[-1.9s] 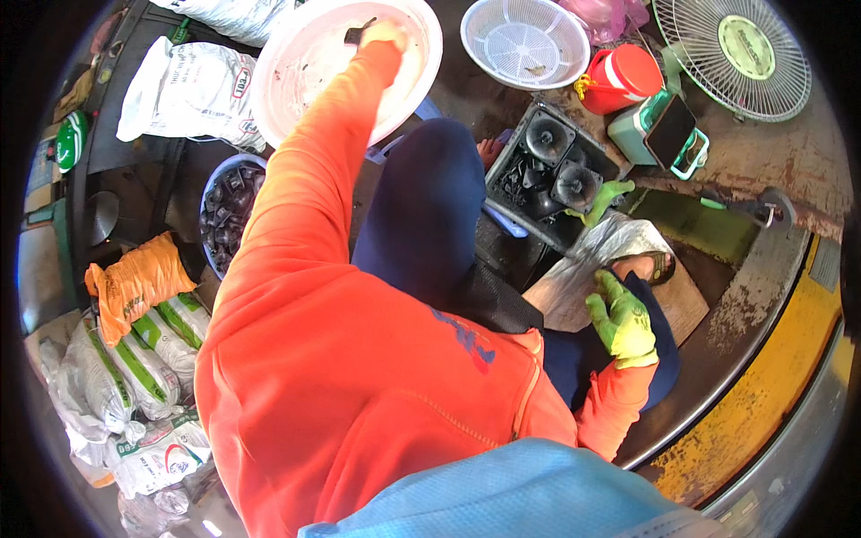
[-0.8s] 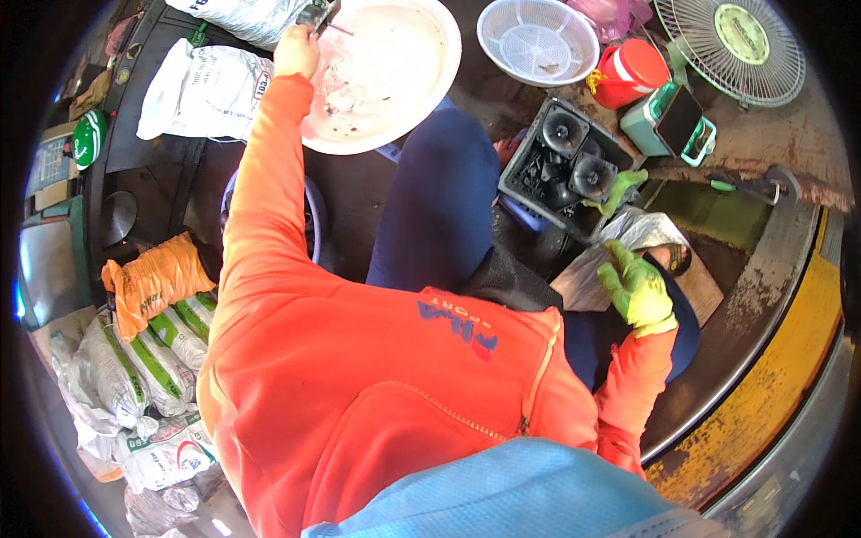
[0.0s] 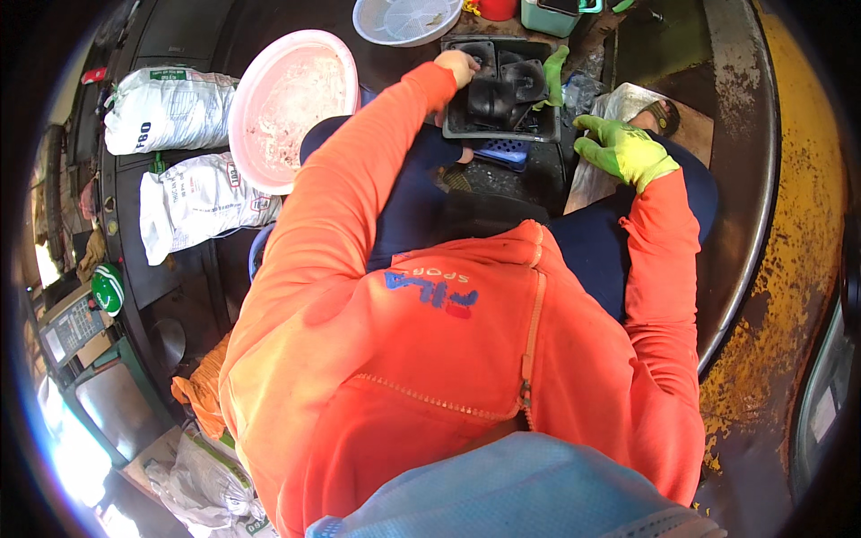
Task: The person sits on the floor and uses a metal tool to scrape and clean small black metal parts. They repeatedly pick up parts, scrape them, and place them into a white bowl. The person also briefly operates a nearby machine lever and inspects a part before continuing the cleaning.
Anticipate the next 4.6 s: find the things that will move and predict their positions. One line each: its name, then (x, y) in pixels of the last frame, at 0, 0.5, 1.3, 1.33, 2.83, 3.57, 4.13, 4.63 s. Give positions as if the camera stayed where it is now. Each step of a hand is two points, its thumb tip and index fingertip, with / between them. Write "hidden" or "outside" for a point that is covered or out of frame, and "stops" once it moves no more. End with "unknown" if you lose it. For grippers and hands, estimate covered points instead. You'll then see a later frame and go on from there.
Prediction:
black plastic horn-shaped part: (482, 89) (473, 109) stops
left hand: (474, 74)/(476, 67) (531, 169)/(535, 162) (460, 172)/(462, 164) (461, 172)/(462, 165) (419, 121)/(415, 103) (386, 125)/(358, 97) (391, 133)/(359, 102) (626, 75)/(637, 69)
right hand: (582, 146)/(583, 128) (590, 130)/(590, 108) (751, 442)/(772, 453) (729, 500)/(740, 517) unknown

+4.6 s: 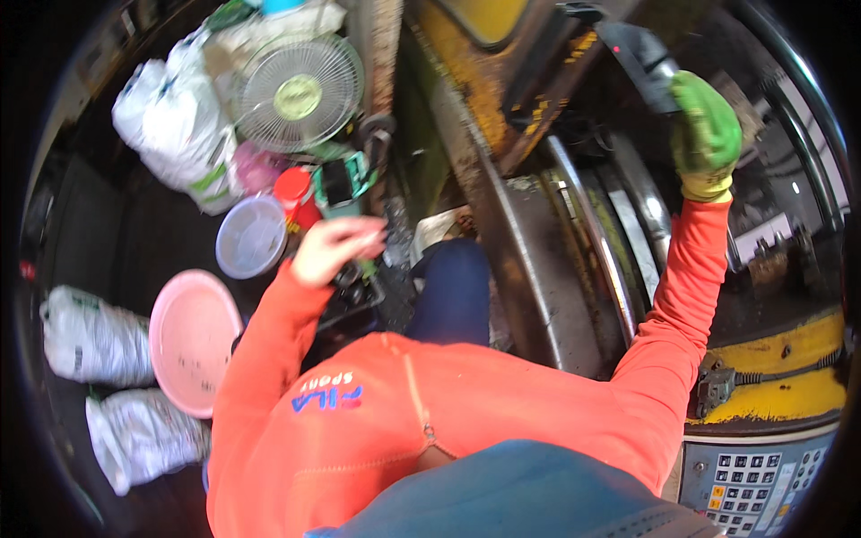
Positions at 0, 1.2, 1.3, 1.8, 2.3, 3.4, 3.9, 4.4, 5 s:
black plastic horn-shaped part: (643, 65) (211, 372) (220, 358) stops
yellow sliding machine door with window: (491, 20) outside outside (552, 5) (646, 59) (663, 83) stops
left hand: (362, 242)/(372, 231) (216, 337)/(208, 341) (243, 310)/(230, 306) (290, 327)/(288, 329) (291, 333)/(285, 332) (287, 338)/(277, 334) stops
right hand: (683, 110)/(678, 89) (519, 80)/(541, 72) (523, 89)/(546, 82) (576, 208)/(612, 212) (648, 214)/(712, 230) (657, 258)/(709, 263) stops

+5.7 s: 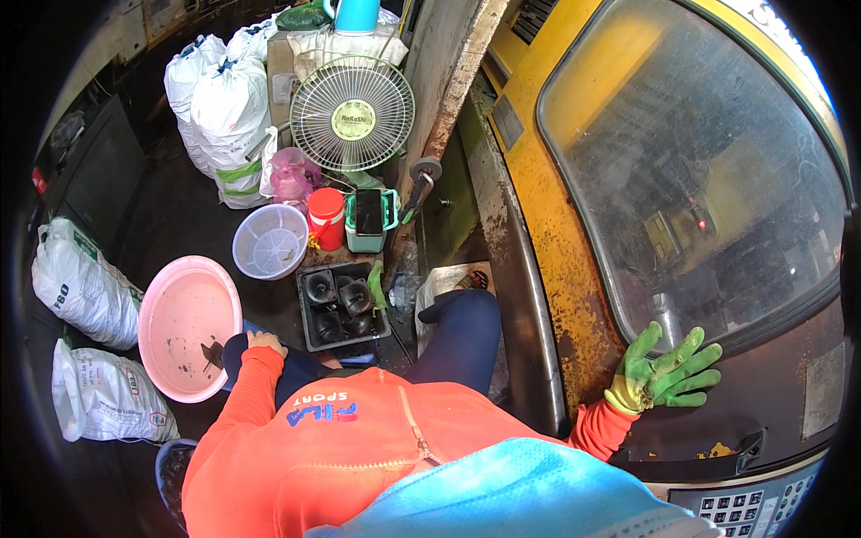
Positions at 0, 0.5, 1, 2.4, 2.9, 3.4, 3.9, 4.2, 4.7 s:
green work glove: (377, 284) (377, 284) (377, 284) (377, 284) (377, 284) (377, 284) (385, 268) (361, 267) (349, 302)
left hand: (283, 350)/(273, 343) (284, 350)/(274, 344) (284, 349)/(273, 343) (308, 376)/(307, 366) (318, 373)/(326, 366) (241, 354)/(262, 337) (254, 348)/(271, 334) (316, 322)/(328, 313) (340, 306)/(339, 296)
right hand: (661, 323)/(701, 330) (663, 321)/(703, 329) (663, 318)/(702, 329) (398, 290)/(400, 273) (394, 301)/(401, 292) (380, 300)/(389, 300) (387, 268)/(390, 268) (387, 266)/(379, 266) (372, 292)/(377, 289)

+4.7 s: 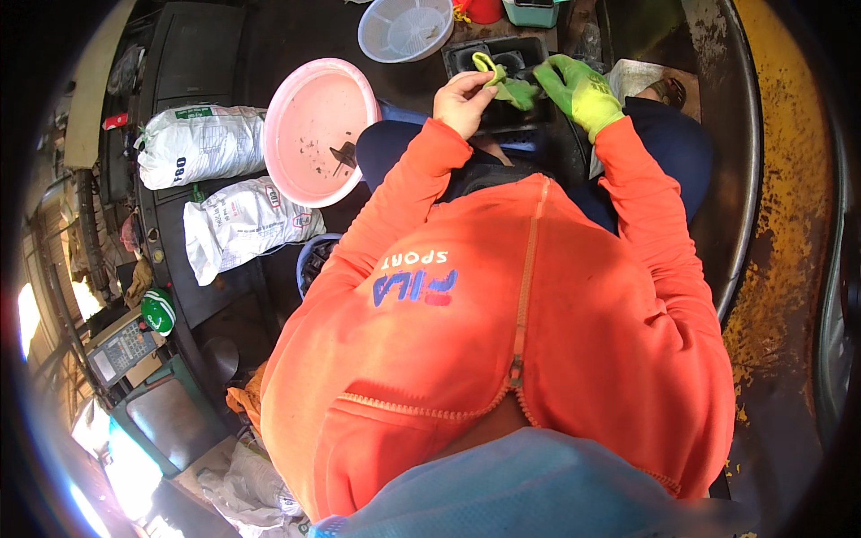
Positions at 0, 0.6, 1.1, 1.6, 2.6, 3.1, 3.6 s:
green work glove: (507, 85) (502, 99) (520, 90) (509, 95) (531, 70) hidden hidden
left hand: (494, 90)/(493, 77) (491, 100)/(490, 90) (506, 101)/(504, 101) (506, 83)/(507, 91) (529, 49)/(551, 44) (501, 13)/outside outside
right hand: (538, 76)/(546, 72) (513, 94)/(513, 105) (529, 67)/(521, 68) (506, 73)/(498, 84) (467, 114)/(473, 115) (500, 63)/(504, 42) (496, 64)/(503, 65)

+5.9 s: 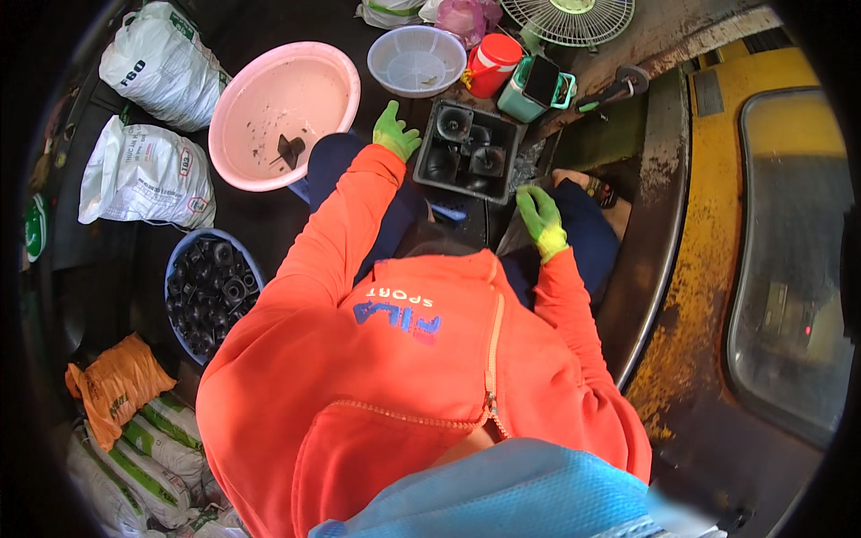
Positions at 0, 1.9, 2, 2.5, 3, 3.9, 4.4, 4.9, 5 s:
black plastic horn-shaped part: (453, 122) (453, 122) (453, 122) (455, 123) (455, 125) (432, 163) stops
L-shaped metal tool: hidden (537, 216) (513, 195) (506, 165) (498, 171) (444, 178) (446, 174) (467, 165) (447, 174)
left hand: (393, 109)/(398, 110) (451, 150)/(448, 146) (454, 147)/(450, 140) (457, 131)/(454, 132) (446, 141)/(448, 136) (426, 180)/(419, 144) (443, 181)/(434, 151) stops
right hand: (520, 195)/(519, 191) (546, 200)/(541, 192) (514, 203)/(509, 195) (501, 179)/(498, 177) (498, 184)/(493, 183) (452, 193)/(452, 193) stops

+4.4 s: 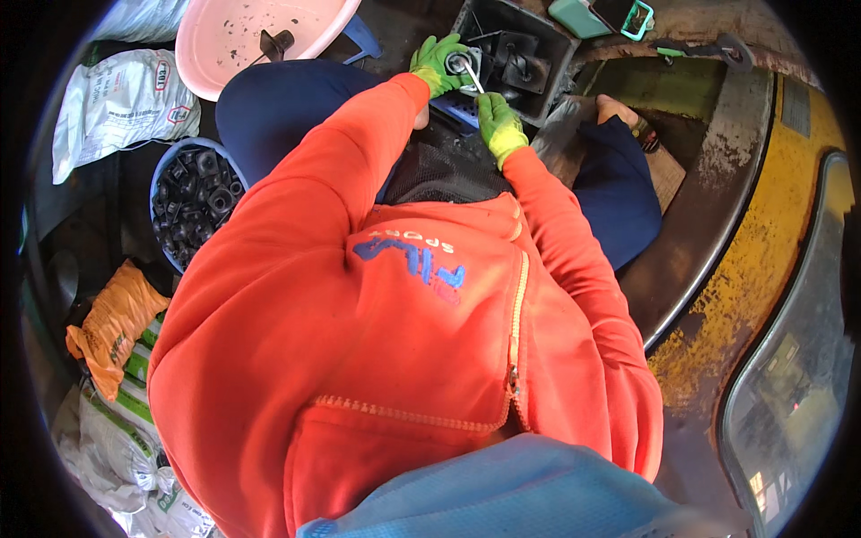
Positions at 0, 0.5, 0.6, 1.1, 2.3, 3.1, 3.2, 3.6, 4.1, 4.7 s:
L-shaped metal tool: (475, 81) (506, 76) (477, 81) (516, 70) (481, 87) (491, 63) (539, 75) (522, 75) (487, 72) (485, 74)
right hand: (484, 97)/(482, 98) (483, 102)/(481, 101) (481, 100)/(480, 102) (486, 95)/(481, 94) (483, 110)/(480, 108) (502, 109)/(501, 107) (508, 108)/(504, 103) (504, 108)/(505, 108) (496, 112)/(497, 116) (493, 109)/(493, 111)

